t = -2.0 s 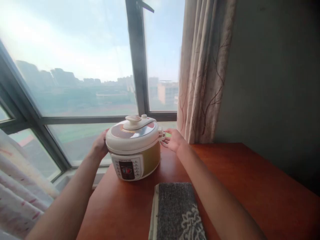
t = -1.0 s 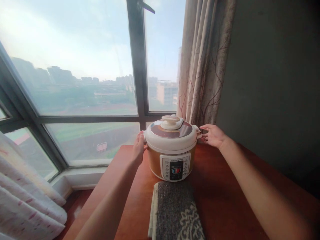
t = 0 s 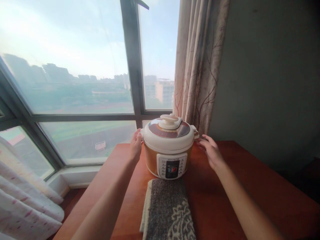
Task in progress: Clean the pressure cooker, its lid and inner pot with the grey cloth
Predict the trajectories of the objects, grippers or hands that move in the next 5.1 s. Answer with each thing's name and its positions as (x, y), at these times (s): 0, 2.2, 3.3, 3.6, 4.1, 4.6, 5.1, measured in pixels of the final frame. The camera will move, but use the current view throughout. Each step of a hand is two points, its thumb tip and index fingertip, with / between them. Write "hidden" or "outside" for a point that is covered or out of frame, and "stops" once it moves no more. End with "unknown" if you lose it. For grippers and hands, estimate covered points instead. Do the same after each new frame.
white and gold pressure cooker: (169, 149) (169, 149) (169, 149) (169, 149) (167, 149) (169, 154) (168, 156)
grey patterned cloth: (167, 210) hidden (171, 122) (163, 121) (161, 114) (162, 119) (172, 127)
left hand: (141, 133)/(142, 130) (145, 184)/(153, 185) (149, 127)/(147, 124) (149, 127)/(148, 125) (143, 130)/(147, 129) (142, 134)/(146, 132) (142, 135)/(146, 133)

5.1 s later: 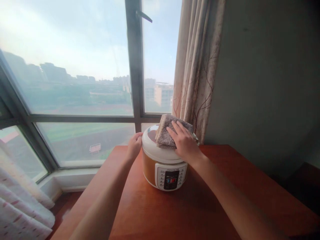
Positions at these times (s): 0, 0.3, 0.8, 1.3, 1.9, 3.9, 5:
grey patterned cloth: (171, 131) (175, 153) (182, 138) (188, 131) (182, 141) (160, 147) hidden
right hand: (176, 144)/(167, 129) (180, 170)/(165, 150) (185, 144)/(179, 133) (190, 134)/(185, 129) (180, 155)/(168, 138) (155, 163)/(149, 146) unknown

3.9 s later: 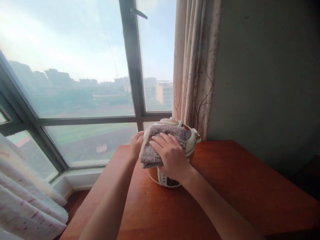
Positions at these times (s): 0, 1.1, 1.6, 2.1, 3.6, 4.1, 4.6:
grey patterned cloth: (161, 144) hidden (173, 147) (158, 147) hidden (180, 116) hidden

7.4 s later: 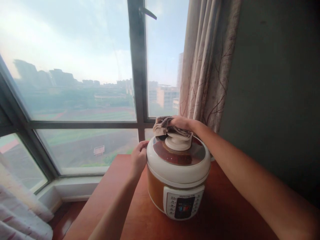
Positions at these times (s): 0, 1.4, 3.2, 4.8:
grey patterned cloth: (167, 127) (185, 127) (200, 137) hidden
right hand: (163, 127)/(160, 128) (180, 127)/(179, 129) (201, 141)/(198, 135) (192, 137)/(186, 129)

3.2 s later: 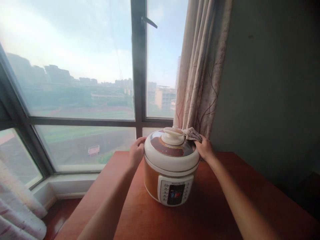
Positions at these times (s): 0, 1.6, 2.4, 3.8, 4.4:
grey patterned cloth: (193, 135) hidden (188, 159) hidden (182, 151)
right hand: (194, 139)/(191, 134) (184, 134)/(180, 127) (170, 128)/(167, 125) (181, 133)/(177, 129) (188, 127)/(179, 130)

